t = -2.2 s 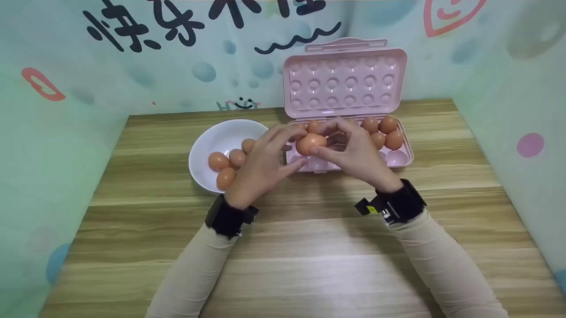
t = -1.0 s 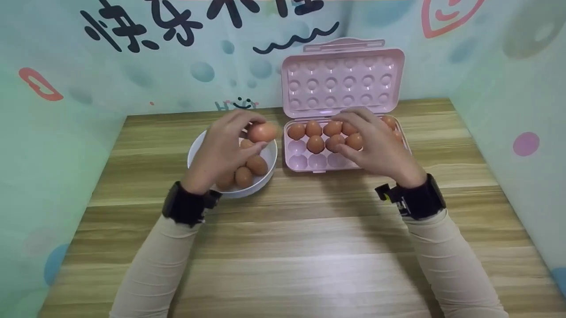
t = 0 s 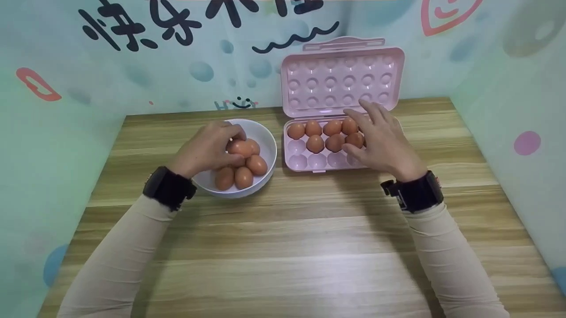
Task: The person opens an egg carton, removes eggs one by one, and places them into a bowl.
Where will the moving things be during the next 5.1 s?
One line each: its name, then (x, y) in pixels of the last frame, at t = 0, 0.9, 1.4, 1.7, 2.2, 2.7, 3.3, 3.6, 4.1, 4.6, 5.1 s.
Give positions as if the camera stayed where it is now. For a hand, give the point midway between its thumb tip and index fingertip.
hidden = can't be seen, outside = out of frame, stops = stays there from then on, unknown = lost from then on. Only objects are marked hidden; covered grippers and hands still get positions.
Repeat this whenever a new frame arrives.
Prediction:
brown egg: (240, 149) (222, 145) (219, 149) stops
left hand: (241, 145) (223, 139) (222, 141) (221, 142) (224, 141) (263, 134) (290, 143) (292, 146) (290, 142) (297, 136) (303, 139)
right hand: (343, 123) (339, 127) (339, 130) (339, 130) (337, 130) (315, 136) (315, 148) (313, 146) (312, 133) (310, 130) (306, 136)

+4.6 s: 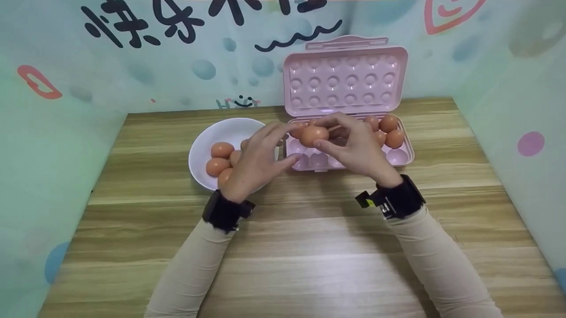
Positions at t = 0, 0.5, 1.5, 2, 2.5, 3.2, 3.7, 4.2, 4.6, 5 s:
brown egg: (314, 136) (308, 144) (255, 126) (238, 130) (232, 136) (235, 140) stops
left hand: (299, 135) (305, 137) (258, 119) (240, 123) (236, 129) (237, 135) (241, 135) unknown
right hand: (313, 129) (309, 135) (326, 120) (327, 121) (327, 122) (327, 124) (325, 126) (328, 125) (332, 127) (333, 132)

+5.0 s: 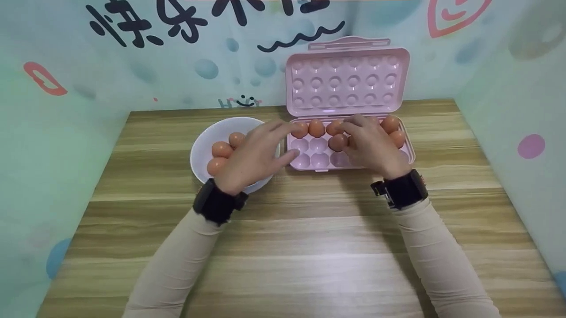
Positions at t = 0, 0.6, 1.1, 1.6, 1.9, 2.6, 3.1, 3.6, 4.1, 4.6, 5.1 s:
brown egg: (337, 142) (337, 142) (336, 143) (332, 133) (322, 139) (313, 146) (271, 128) (250, 127) (249, 131) (250, 134) hidden
left hand: (299, 134) (315, 150) (314, 151) (311, 141) (312, 137) (313, 138) (274, 123) (253, 121) (252, 126) (253, 127) unknown
right hand: (335, 132) (335, 138) (333, 141) (329, 127) (321, 133) (315, 136) (325, 128) stops

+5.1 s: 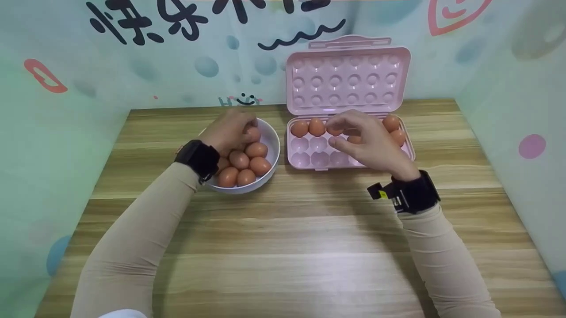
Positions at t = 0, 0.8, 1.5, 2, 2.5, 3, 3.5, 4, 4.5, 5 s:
brown egg: (355, 140) (355, 140) (355, 140) (355, 141) (356, 141) (341, 134) (322, 143) (309, 141) (266, 138) (258, 146)
right hand: (327, 129) (351, 122) (354, 133) (356, 143) (356, 142) (339, 127) (322, 134) (320, 132) (329, 128) (329, 129)

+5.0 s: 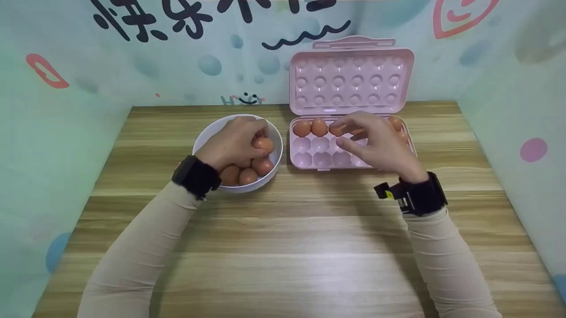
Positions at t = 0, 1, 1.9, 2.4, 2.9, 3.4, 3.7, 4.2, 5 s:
brown egg: hidden hidden (377, 142) (377, 142) (377, 142) (377, 142) (373, 137) (345, 142) (319, 149)
left hand: (266, 143) (270, 146) (295, 134) (318, 143) (327, 152) (327, 153) (325, 148) (326, 142) (319, 140)
right hand: (333, 129) (334, 131) (368, 124) (372, 133) (375, 139) (378, 139) (366, 130) (341, 133) (330, 138)

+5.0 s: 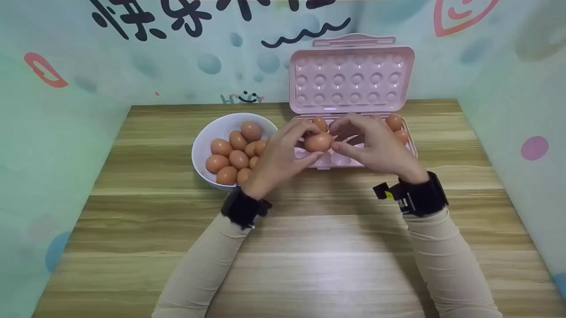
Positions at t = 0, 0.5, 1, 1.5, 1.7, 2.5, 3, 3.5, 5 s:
brown egg: (318, 142) (264, 126) (236, 134) (230, 139) stops
left hand: (319, 135) (267, 121) (237, 128) (231, 134) (230, 136) (244, 128) (285, 127) (310, 136) (323, 147)
right hand: (330, 133) (339, 126) (342, 127) (345, 128) (344, 128) (365, 117) (387, 119) (390, 125) (398, 132)

